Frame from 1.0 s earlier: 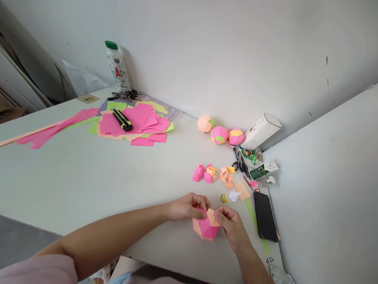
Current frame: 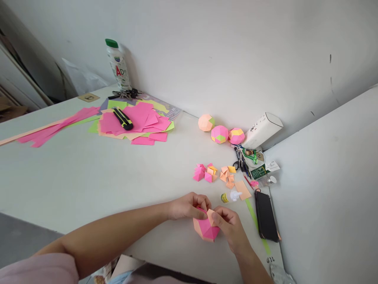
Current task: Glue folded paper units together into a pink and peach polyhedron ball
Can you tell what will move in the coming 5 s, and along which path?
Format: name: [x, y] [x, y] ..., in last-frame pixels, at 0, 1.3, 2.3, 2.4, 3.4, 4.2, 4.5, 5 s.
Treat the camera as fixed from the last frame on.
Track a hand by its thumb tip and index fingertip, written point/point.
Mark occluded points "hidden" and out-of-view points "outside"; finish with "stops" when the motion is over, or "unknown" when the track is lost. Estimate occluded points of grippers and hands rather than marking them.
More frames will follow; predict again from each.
unfinished pink and peach paper ball: [207, 225] [209, 218] [212, 211] [213, 212] [208, 215] [203, 227] stops
left hand: [207, 219]/[201, 216] [207, 196]/[213, 197] [206, 197]/[212, 192] [208, 210]/[214, 193] [212, 219]/[210, 184] [210, 222]/[205, 216] [213, 223]/[207, 221] [211, 216]/[206, 215]
right hand: [213, 212]/[216, 225] [220, 212]/[220, 224] [218, 209]/[218, 216] [220, 207]/[219, 214] [216, 214]/[212, 201] [214, 215]/[214, 210] [213, 215]/[214, 214] [215, 211]/[212, 212]

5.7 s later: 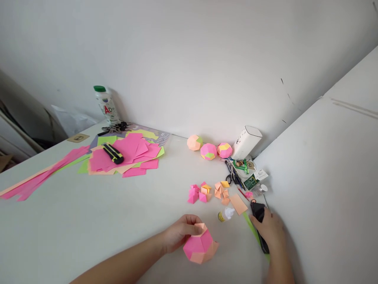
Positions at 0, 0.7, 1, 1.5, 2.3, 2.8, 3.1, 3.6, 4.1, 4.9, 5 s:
translucent glue bottle: [226, 215] [226, 215] [226, 215] [225, 214] [237, 219] [229, 230] [227, 235] [224, 243] [223, 245] [225, 243] [226, 240]
right hand: [253, 214]/[264, 210] [253, 218]/[267, 212] [252, 218]/[267, 211] [228, 219]/[228, 201] [237, 222]/[236, 213] [231, 239]/[231, 224] [228, 247]/[229, 228] [221, 256]/[225, 235] [222, 258]/[223, 237] [225, 257]/[226, 236] [227, 252]/[227, 233]

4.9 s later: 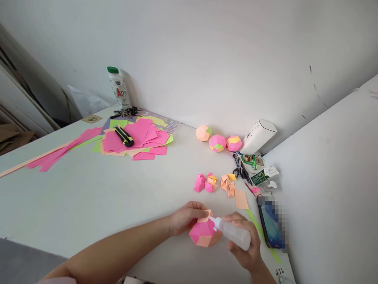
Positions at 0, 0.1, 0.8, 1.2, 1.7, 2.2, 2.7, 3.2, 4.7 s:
translucent glue bottle: [233, 233] [234, 230] [234, 215] [240, 215] [239, 219] [238, 218] [237, 214] [237, 213] [237, 203]
right hand: [232, 246]/[234, 226] [234, 242]/[236, 223] [238, 207]/[231, 213] [242, 211]/[236, 213] [240, 220]/[237, 214] [239, 218]/[237, 213] [240, 211]/[236, 211] [240, 210]/[235, 209] [230, 204]/[234, 201]

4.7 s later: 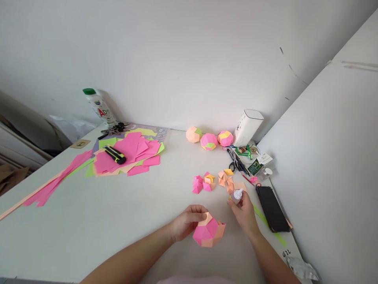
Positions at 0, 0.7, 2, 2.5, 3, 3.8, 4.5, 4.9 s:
unfinished pink and peach paper ball: [208, 231] [208, 233] [206, 235] [205, 234] [205, 236] [205, 237] [212, 227] [215, 221]
left hand: [208, 217]/[206, 221] [209, 220]/[206, 223] [210, 219]/[208, 222] [209, 218]/[207, 221] [210, 220]/[207, 224] [211, 225]/[206, 230] [206, 206]/[212, 211] [211, 219]/[207, 219]
right hand: [229, 199]/[233, 194] [241, 211]/[245, 202] [214, 225]/[215, 224] [215, 224]/[213, 225] [215, 224]/[213, 227] [214, 225]/[214, 227] [223, 217]/[226, 219] [227, 213]/[227, 211]

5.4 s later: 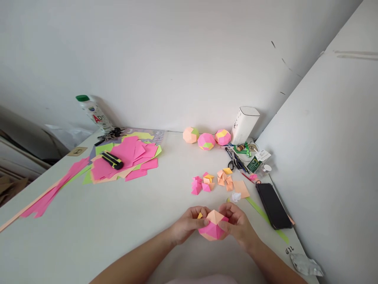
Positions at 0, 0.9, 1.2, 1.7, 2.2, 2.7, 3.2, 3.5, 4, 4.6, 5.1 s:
unfinished pink and peach paper ball: [213, 226] [212, 213] [210, 209] [212, 214] [200, 207] [193, 192] [193, 192] [188, 187] [191, 192] [197, 201] [198, 203]
folded pink paper unit: [206, 187] [206, 187] [206, 187] [206, 187] [206, 187] [206, 187] [204, 189] [203, 192] [204, 197] [208, 211] [208, 210]
left hand: [209, 221]/[200, 223] [204, 214]/[217, 208] [206, 212]/[216, 206] [207, 212]/[215, 207] [193, 194]/[209, 203] [187, 186]/[199, 187] [192, 190]/[199, 184] [183, 182]/[195, 184] [187, 187]/[199, 185] [197, 196]/[202, 198] [198, 198]/[204, 198]
right hand: [221, 223]/[220, 213] [227, 214]/[226, 211] [224, 215]/[220, 209] [223, 221]/[212, 215] [226, 220]/[215, 221] [209, 201]/[206, 189] [208, 191]/[205, 189] [207, 192]/[205, 191] [206, 195]/[205, 193] [210, 208]/[209, 209] [210, 207]/[209, 207]

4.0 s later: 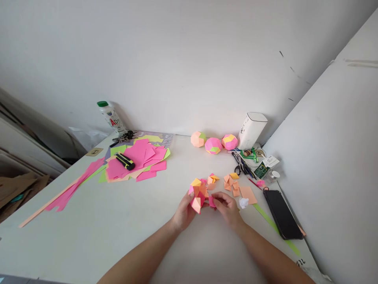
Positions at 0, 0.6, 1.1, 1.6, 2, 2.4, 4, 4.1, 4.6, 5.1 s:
unfinished pink and peach paper ball: [198, 196] [205, 206] [206, 207] [207, 208] [206, 208] [206, 208] [211, 209] [212, 207] stops
folded pink paper unit: [211, 201] [215, 214] [215, 214] [215, 215] [215, 215] [215, 216] [219, 216] stops
left hand: [195, 191]/[207, 190] [205, 200]/[209, 203] [206, 202]/[211, 203] [207, 203]/[214, 202] [208, 203]/[209, 195] [208, 204]/[209, 196] unknown
right hand: [213, 200]/[212, 198] [218, 213]/[217, 214] [218, 212]/[216, 212] [217, 214]/[216, 213] [218, 214]/[216, 214] [217, 215]/[216, 214] [218, 212]/[220, 212] [220, 211]/[222, 210] stops

